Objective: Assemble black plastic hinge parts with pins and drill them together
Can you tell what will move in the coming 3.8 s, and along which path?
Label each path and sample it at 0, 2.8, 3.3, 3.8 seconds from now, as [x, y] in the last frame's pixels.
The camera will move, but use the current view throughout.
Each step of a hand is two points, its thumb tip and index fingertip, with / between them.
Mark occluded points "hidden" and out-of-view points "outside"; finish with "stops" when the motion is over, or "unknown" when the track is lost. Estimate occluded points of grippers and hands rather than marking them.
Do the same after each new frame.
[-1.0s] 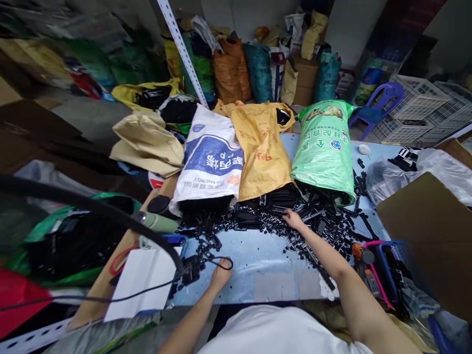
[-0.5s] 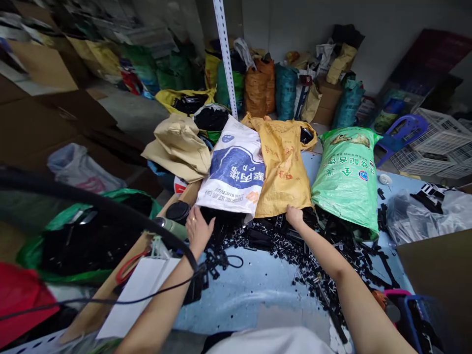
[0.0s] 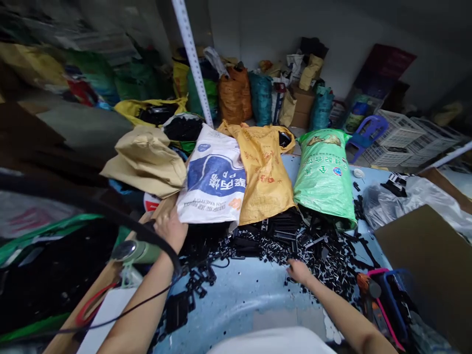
left hand: [181, 217]/[175, 209] [221, 346]/[222, 338] [277, 291]/[280, 282] unknown
right hand: [289, 268]/[286, 265] outside outside outside

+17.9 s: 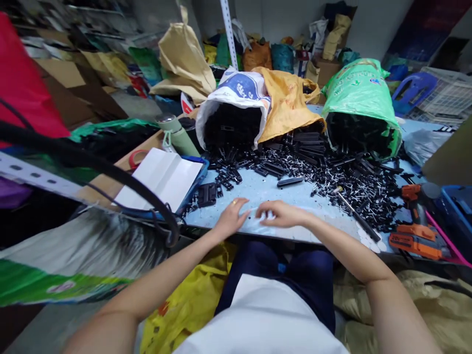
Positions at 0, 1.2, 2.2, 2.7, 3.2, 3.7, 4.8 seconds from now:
long black plastic hinge body: hidden [285, 219] [300, 214] [300, 203] [297, 222] [297, 220] [298, 229]
small black plastic bracket: hidden [278, 206] [283, 190] [291, 198] [286, 205] hidden hidden
left hand: [247, 201]/[248, 194] [278, 209]/[280, 204] [282, 192]/[285, 184] [291, 201]/[295, 191] [283, 207]/[286, 198] [287, 218]/[295, 215] [300, 220]/[301, 216]
right hand: [259, 226]/[253, 222] [286, 222]/[284, 211] [295, 202]/[288, 196] [295, 204]/[290, 189] [293, 205]/[290, 193] [343, 161]/[340, 163] [311, 238]/[314, 235]

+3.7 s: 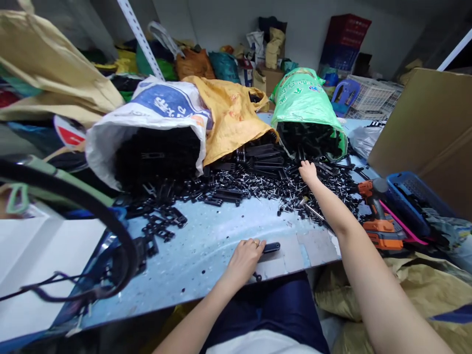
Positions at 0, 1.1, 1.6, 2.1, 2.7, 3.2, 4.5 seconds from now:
long black plastic hinge body: [268, 248] [271, 260] [271, 261] [266, 252] [266, 252] [266, 251] hidden
thin black plastic hinge arm: hidden hidden [233, 266] [256, 269] [256, 269] [255, 268] hidden
thin black plastic hinge arm: hidden [281, 267] [288, 258] [293, 254] [293, 254] [286, 256] hidden
left hand: [255, 252]/[264, 243] [270, 251]/[271, 243] [272, 266]/[268, 255] [280, 216]/[280, 213] [237, 249]/[241, 248] [242, 252]/[248, 250] unknown
right hand: [303, 169]/[300, 171] [286, 268]/[290, 260] [278, 262]/[282, 255] [293, 222]/[293, 220] [287, 232]/[284, 234] [283, 243]/[282, 245] [251, 263]/[245, 261]

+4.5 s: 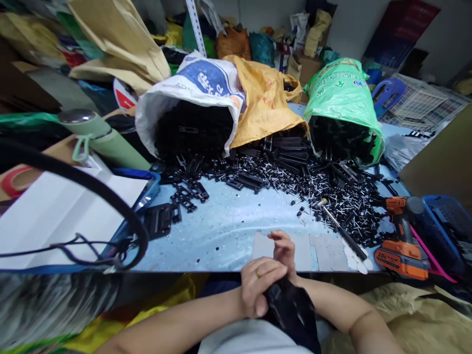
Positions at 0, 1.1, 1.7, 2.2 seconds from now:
long black plastic hinge body: hidden [278, 234] [283, 243] [282, 242]
small black plastic bracket: hidden hidden [246, 228] [261, 237]
right hand: [262, 254]/[256, 251] [285, 239]/[281, 226] [272, 253]/[270, 236] [271, 239]/[265, 219]

